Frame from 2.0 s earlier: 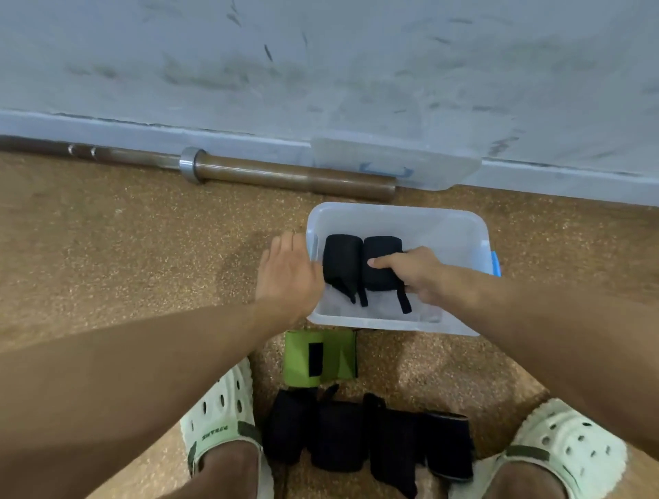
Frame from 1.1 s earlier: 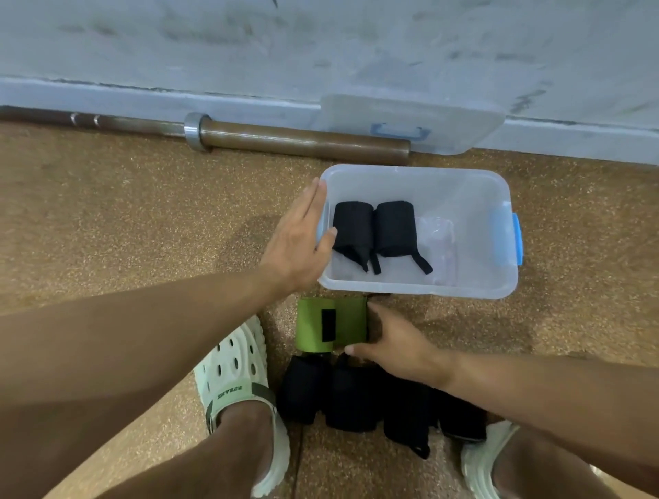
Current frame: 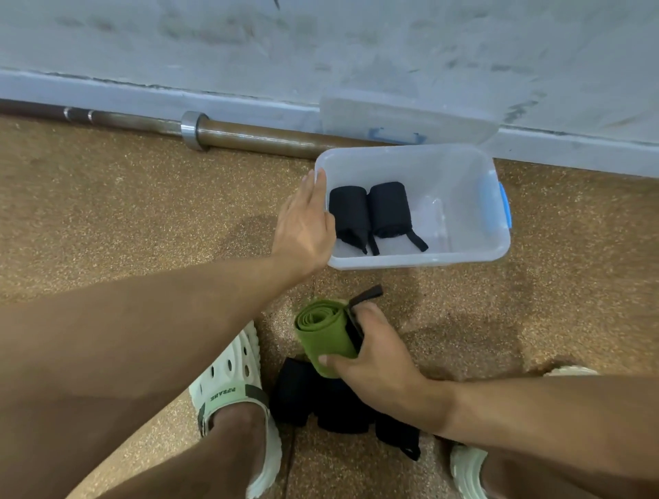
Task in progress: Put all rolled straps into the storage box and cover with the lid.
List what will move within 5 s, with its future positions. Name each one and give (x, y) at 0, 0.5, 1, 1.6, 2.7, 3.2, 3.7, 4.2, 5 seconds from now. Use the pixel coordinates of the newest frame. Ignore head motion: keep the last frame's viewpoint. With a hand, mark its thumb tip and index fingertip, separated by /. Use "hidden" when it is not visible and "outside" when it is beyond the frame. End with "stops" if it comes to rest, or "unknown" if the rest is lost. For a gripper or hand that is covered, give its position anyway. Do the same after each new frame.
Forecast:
green rolled strap: (327, 335) (426, 204) (423, 208) hidden (449, 216) stops
black rolled strap: (293, 392) (293, 392) (293, 392) (293, 392) (305, 365) (391, 217) (356, 240) stops
left hand: (323, 208)/(314, 166) (326, 213)/(316, 171) (327, 212)/(317, 169) (331, 208)/(318, 168) (331, 219)/(319, 172) (332, 218)/(320, 172) (331, 219)/(321, 172) stops
right hand: (320, 355)/(334, 316) (412, 225)/(432, 150) (424, 221)/(432, 180) (394, 207)/(388, 188) (317, 385)/(302, 338) (409, 231)/(378, 204) (371, 242)/(346, 221) (369, 235)/(340, 227) (353, 411)/(358, 375)

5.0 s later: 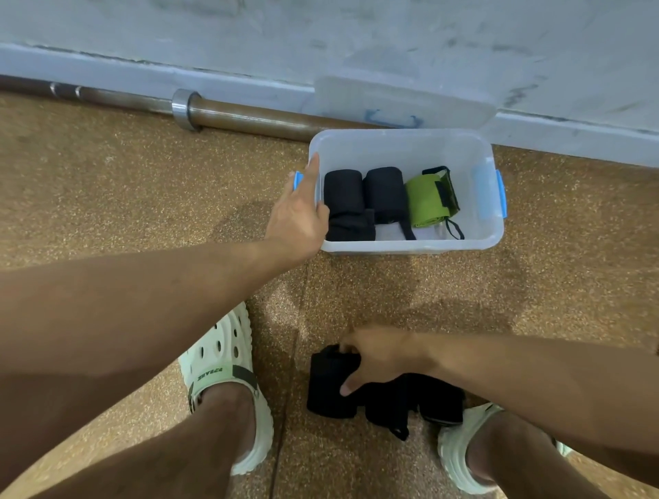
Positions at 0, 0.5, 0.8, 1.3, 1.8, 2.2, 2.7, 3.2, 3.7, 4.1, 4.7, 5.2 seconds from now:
black rolled strap: (333, 384) (309, 398) (347, 293) (407, 224) (391, 227) (402, 228) stops
black rolled strap: (388, 404) (388, 404) (388, 404) (388, 404) (388, 404) (388, 404) (385, 398) (356, 338) (371, 192) (367, 187) stops
black rolled strap with gray edging: (442, 402) (442, 402) (442, 402) (442, 402) (442, 402) (442, 402) (442, 402) (442, 402) (442, 402) (442, 402) (436, 393) (411, 368)
right hand: (343, 393)/(349, 359) (327, 397)/(311, 360) (358, 323)/(335, 269) (419, 224)/(396, 213) (396, 236)/(381, 214) (375, 211)/(371, 207) (381, 413)/(410, 382) (368, 359)/(346, 311) (370, 195)/(381, 154) (375, 172)/(393, 152) (438, 409)/(419, 351) (406, 377)/(403, 338)

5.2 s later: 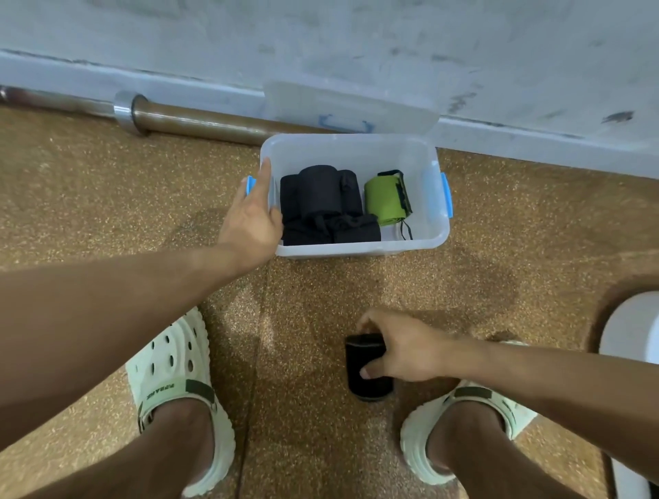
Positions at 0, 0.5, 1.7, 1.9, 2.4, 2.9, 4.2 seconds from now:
black rolled strap with gray edging: (368, 366) (397, 219) (398, 237) (398, 237) hidden hidden hidden
clear lid with blue handle: (350, 110) (350, 110) (339, 110) (343, 112) (340, 186) (349, 194) (352, 195)
left hand: (273, 205)/(263, 153) (273, 205)/(262, 153) (271, 199)/(265, 149) (278, 196)/(265, 150) (249, 173)/(240, 163) (278, 191)/(233, 168) (277, 190)/(250, 167)
right hand: (364, 376)/(360, 337) (409, 226)/(397, 198) (394, 125)/(403, 99) (398, 117)/(401, 106) (398, 245)/(397, 225) (418, 199)/(451, 184) (426, 198)/(441, 191)

